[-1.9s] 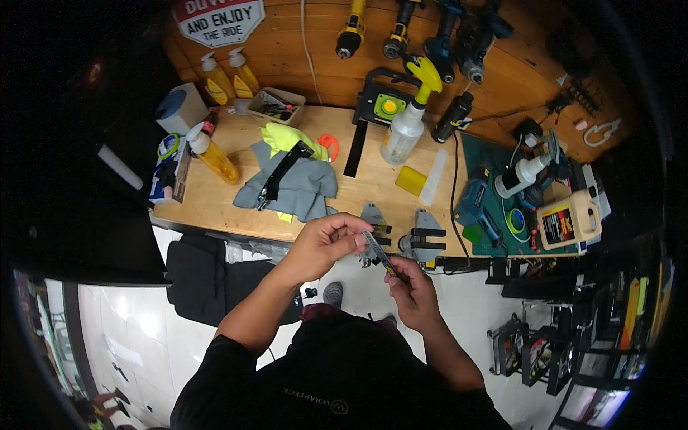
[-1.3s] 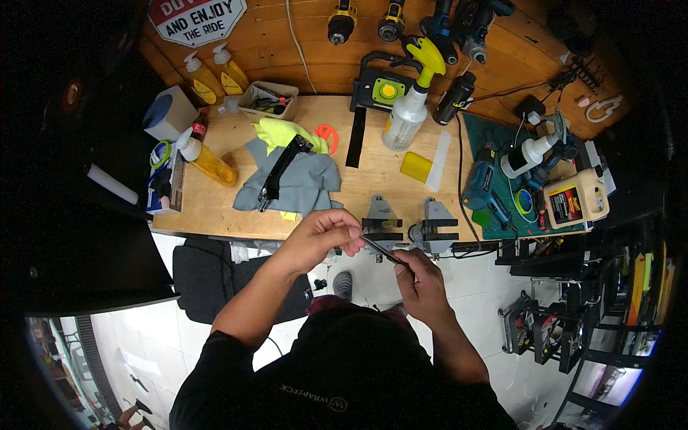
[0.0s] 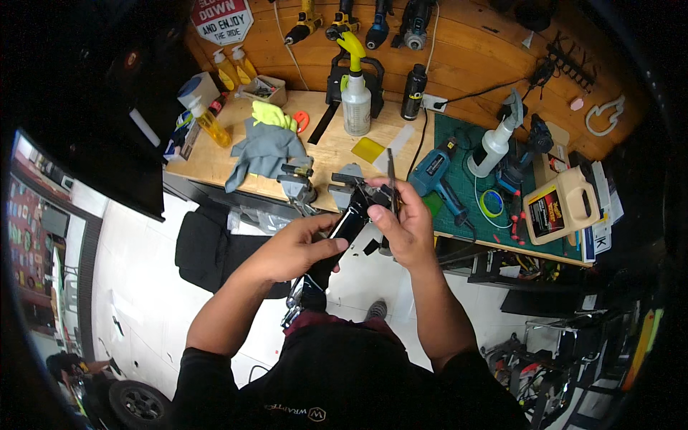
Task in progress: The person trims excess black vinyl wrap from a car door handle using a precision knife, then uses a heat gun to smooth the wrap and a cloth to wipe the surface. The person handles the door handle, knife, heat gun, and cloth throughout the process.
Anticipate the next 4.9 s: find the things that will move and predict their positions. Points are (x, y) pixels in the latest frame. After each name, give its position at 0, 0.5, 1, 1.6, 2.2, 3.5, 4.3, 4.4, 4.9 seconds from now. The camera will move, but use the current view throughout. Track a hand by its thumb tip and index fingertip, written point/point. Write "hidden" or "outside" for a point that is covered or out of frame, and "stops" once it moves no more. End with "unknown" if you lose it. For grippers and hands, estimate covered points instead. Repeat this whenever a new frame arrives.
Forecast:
black vinyl-wrapped car door handle: (335, 243) (231, 262) (142, 286) (158, 271) (143, 275) (152, 269) (191, 272) (188, 258) (228, 248)
slim snap-off precision knife: (392, 183) (333, 257) (234, 321) (218, 336) (207, 325) (209, 319) hidden hidden hidden
left hand: (346, 245)/(353, 234) (253, 268)/(249, 235) (155, 285)/(162, 259) (162, 271)/(181, 246) (152, 272)/(169, 263) (162, 274)/(183, 264) (172, 251)/(195, 241) (171, 249)/(195, 240) (211, 230)/(232, 230)
right hand: (370, 210)/(376, 182) (304, 266)/(317, 250) (234, 346)/(237, 325) (229, 360)/(220, 338) (225, 359)/(207, 327) (226, 357)/(211, 326) (216, 338)/(219, 321) (219, 332)/(225, 327) (261, 329)/(263, 318)

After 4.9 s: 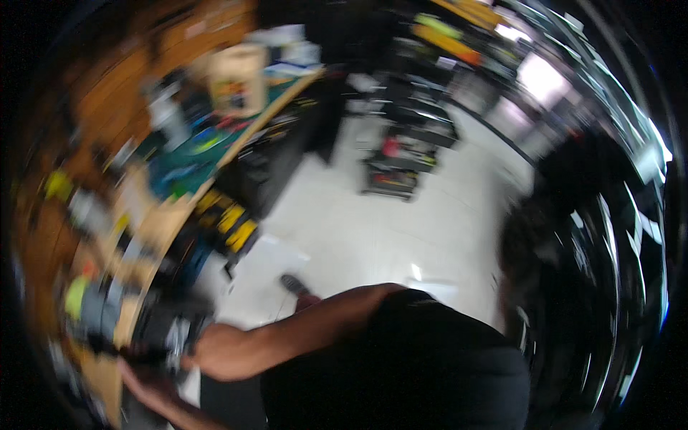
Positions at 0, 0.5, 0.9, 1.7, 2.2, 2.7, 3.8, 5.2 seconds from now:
black vinyl-wrapped car door handle: (134, 354) (124, 360) (127, 357) (121, 381) (113, 375) (111, 368) (114, 376) (130, 336)
slim snap-off precision knife: hidden (155, 318) (178, 376) (201, 388) (172, 394) (161, 369) (161, 386) (170, 318)
left hand: (121, 361)/(128, 346) (130, 376)/(126, 355) (144, 375)/(134, 361) (124, 393)/(117, 370) (128, 393)/(116, 371) (126, 384)/(114, 366) (136, 393)/(121, 380) (143, 336)/(136, 320)
right hand: (213, 365)/(203, 359) (177, 331)/(178, 334) (183, 375)/(173, 370) (203, 393)/(203, 389) (172, 389)/(154, 383) (165, 369)/(154, 362) (165, 382)/(155, 380) (172, 344)/(168, 328)

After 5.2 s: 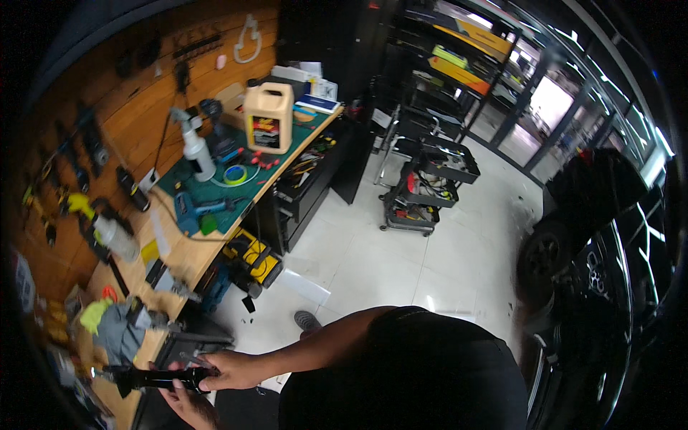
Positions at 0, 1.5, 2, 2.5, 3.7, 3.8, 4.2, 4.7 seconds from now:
black vinyl-wrapped car door handle: (158, 378) (113, 380) (128, 319) (169, 272) (165, 306) (162, 307) (156, 315) (157, 310)
slim snap-off precision knife: (202, 362) (177, 231) (149, 247) (149, 247) (149, 247) (149, 247) (149, 251) (145, 236)
left hand: (173, 379)/(163, 363) (121, 370)/(123, 357) (129, 285)/(129, 285) (170, 265)/(169, 265) (146, 309)/(135, 310) (143, 307)/(134, 308) (129, 308)/(133, 309) (129, 307)/(134, 311)
right hand: (204, 387)/(197, 371) (180, 235)/(175, 231) (131, 268)/(124, 269) (152, 257)/(146, 258) (144, 289)/(144, 290) (143, 290)/(143, 291) (152, 248)/(150, 245) (160, 237)/(157, 239)

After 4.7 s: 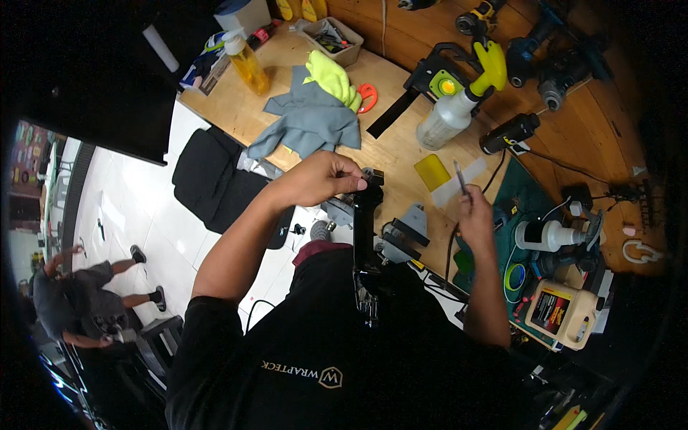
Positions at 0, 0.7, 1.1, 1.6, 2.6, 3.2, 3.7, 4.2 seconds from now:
black vinyl-wrapped car door handle: (365, 243) (366, 245) (366, 247) (368, 252) (370, 255) (371, 245) (372, 245) (360, 209)
slim snap-off precision knife: (462, 183) (383, 209) (383, 209) (384, 212) (399, 212) (418, 179) (390, 164) (418, 139)
left hand: (362, 187)/(359, 188) (363, 187)/(355, 188) (366, 187)/(356, 189) (368, 191)/(362, 194) (364, 192)/(346, 199) (364, 176)/(356, 188) (264, 168)/(259, 173) (259, 227)/(250, 227)
right hand: (461, 204)/(458, 196) (402, 235)/(401, 212) (402, 234)/(401, 209) (405, 234)/(402, 211) (424, 228)/(419, 209) (397, 189)/(398, 175) (376, 181)/(375, 169) (390, 151)/(400, 139)

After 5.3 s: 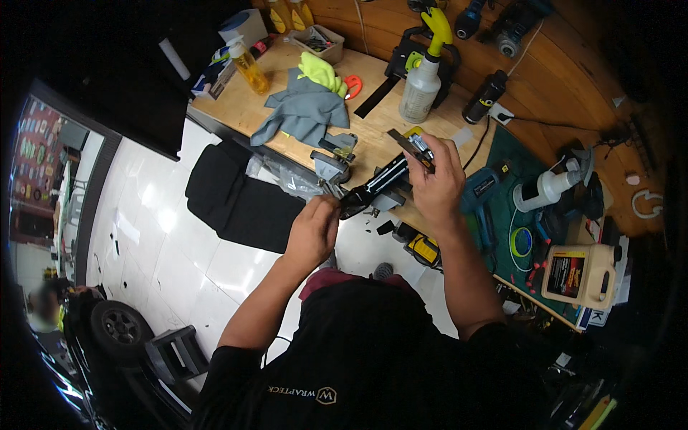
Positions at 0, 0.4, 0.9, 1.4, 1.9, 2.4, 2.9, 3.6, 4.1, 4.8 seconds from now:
black vinyl-wrapped car door handle: (376, 183) (380, 192) (386, 200) (385, 186) (387, 171) (386, 187) (396, 198) (393, 179) stops
slim snap-off precision knife: (411, 149) (429, 190) (425, 215) (404, 215) (444, 192) (410, 249) (354, 222) (375, 216) stops
left hand: (336, 216)/(339, 203) (337, 208)/(342, 201) (359, 226)/(350, 211) (347, 200)/(345, 201) (351, 190)/(349, 191) (349, 200)/(344, 198) (353, 211)/(347, 208) (355, 196)/(351, 196) stops
right hand: (412, 158)/(425, 136) (418, 177)/(442, 162) (420, 193)/(445, 180) (404, 186)/(431, 174) (432, 219)/(447, 192) (406, 257)/(411, 233) (371, 232)/(372, 186) (383, 243)/(385, 215) stops

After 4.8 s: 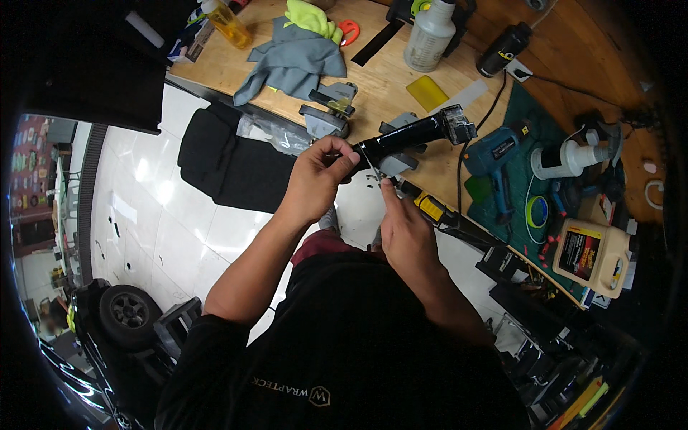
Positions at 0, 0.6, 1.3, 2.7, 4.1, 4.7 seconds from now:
black vinyl-wrapped car door handle: (398, 140) (401, 135) (400, 138) (264, 150) (307, 165) (225, 158)
slim snap-off precision knife: (378, 175) (376, 169) (440, 186) (204, 64) (427, 130) (427, 130)
left hand: (357, 158)/(354, 158) (357, 157)/(354, 159) (347, 147)/(345, 149) (260, 167)/(278, 144) (308, 193)/(302, 159) (236, 188)/(220, 136)
right hand: (386, 217)/(388, 180) (383, 214)/(385, 175) (420, 186)/(436, 163) (258, 109)/(267, 63) (449, 118)/(447, 97) (438, 130)/(441, 122)

